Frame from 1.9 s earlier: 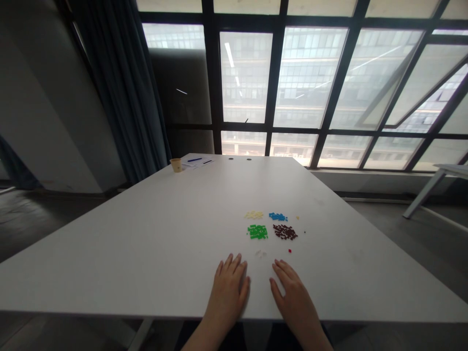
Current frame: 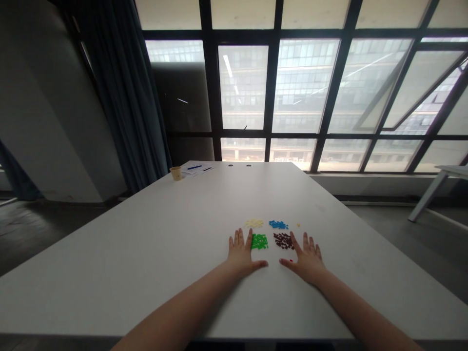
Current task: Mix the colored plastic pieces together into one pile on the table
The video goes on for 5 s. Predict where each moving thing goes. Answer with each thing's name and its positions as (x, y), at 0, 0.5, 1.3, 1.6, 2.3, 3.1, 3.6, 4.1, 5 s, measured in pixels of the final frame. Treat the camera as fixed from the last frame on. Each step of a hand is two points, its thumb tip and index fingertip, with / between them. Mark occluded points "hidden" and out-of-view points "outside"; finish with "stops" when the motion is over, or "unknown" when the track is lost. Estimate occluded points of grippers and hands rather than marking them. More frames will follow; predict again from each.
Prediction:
small colored plastic pieces: (270, 235) (271, 232) (270, 238) (270, 247) (247, 241) (223, 234) (224, 233) (223, 227) (224, 232)
left hand: (268, 265)/(250, 230) (271, 243)/(256, 217) (273, 255)/(272, 223) (273, 267)/(272, 229) (247, 246)/(250, 230) (220, 220)/(224, 219) stops
right hand: (281, 260)/(292, 234) (275, 239)/(283, 216) (273, 254)/(268, 223) (271, 266)/(266, 229) (246, 247)/(247, 230) (221, 230)/(219, 221) (222, 254)/(231, 223) (218, 234)/(224, 218) (225, 222)/(224, 215)

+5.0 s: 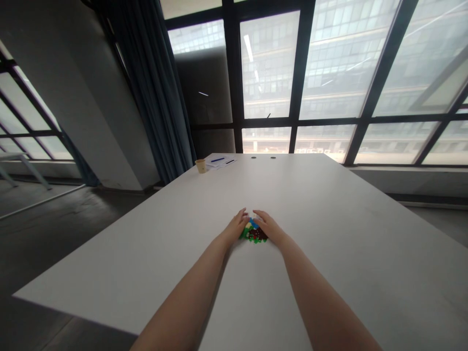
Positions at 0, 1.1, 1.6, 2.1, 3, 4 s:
right hand: (254, 220)/(251, 212) (252, 243)/(249, 218) (253, 229)/(249, 221) (254, 221)/(248, 221) (250, 224)/(250, 214) (254, 237)/(266, 223)

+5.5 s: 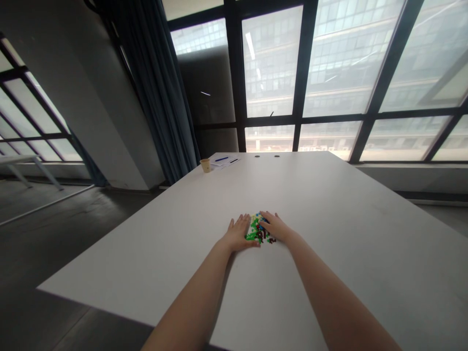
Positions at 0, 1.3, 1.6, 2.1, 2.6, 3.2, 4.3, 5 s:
small colored plastic pieces: (259, 230) (254, 227) (252, 228) (254, 223) (255, 220) (257, 224) (260, 228) (259, 229)
left hand: (258, 246)/(251, 217) (247, 238)/(245, 223) (242, 229)/(250, 222) (263, 235)/(249, 210) (263, 229)/(256, 206) (261, 224)/(256, 207) (260, 238)/(262, 221) (267, 257)/(254, 218)
right hand: (260, 223)/(259, 213) (264, 246)/(261, 238) (260, 232)/(257, 232) (261, 219)/(258, 209) (259, 222)/(255, 210) (261, 217)/(251, 212) (265, 241)/(264, 224) (267, 217)/(262, 209)

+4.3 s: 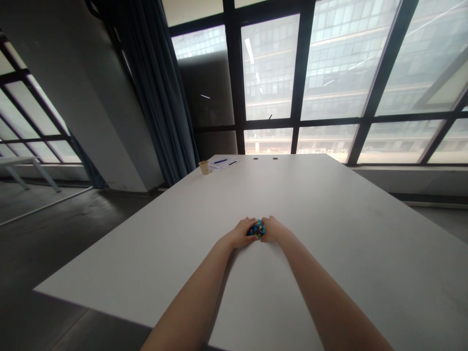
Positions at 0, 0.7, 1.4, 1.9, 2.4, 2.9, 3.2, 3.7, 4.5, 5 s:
small colored plastic pieces: (257, 229) (256, 230) (257, 228) (257, 228) (257, 231) (251, 232) (256, 229) (250, 229) (248, 234) (249, 233)
left hand: (257, 239)/(259, 222) (263, 258)/(251, 219) (260, 233)/(256, 216) (250, 220)/(253, 213) (252, 215)/(257, 213) (251, 251)/(248, 218) (256, 237)/(255, 220) (243, 242)/(246, 225) (241, 233)/(249, 230) (247, 242)/(245, 219)
right hand: (262, 243)/(261, 225) (264, 218)/(260, 211) (260, 219)/(253, 215) (267, 210)/(260, 207) (260, 214)/(255, 208) (256, 218)/(250, 213) (261, 233)/(261, 223) (261, 238)/(260, 228) (252, 232)/(251, 230) (257, 223)/(251, 221)

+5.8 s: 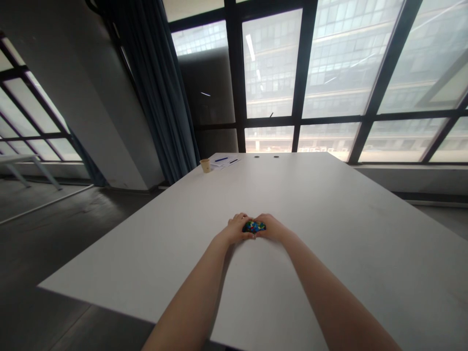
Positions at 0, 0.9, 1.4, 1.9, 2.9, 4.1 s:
left hand: (254, 238)/(254, 221) (246, 222)/(247, 219) (242, 242)/(243, 231) (243, 236)/(244, 219) (249, 249)/(244, 215) (251, 213)/(254, 212)
right hand: (256, 236)/(251, 224) (265, 223)/(261, 220) (263, 241)/(261, 230) (261, 225)/(261, 218) (256, 249)/(258, 214) (273, 206)/(262, 206)

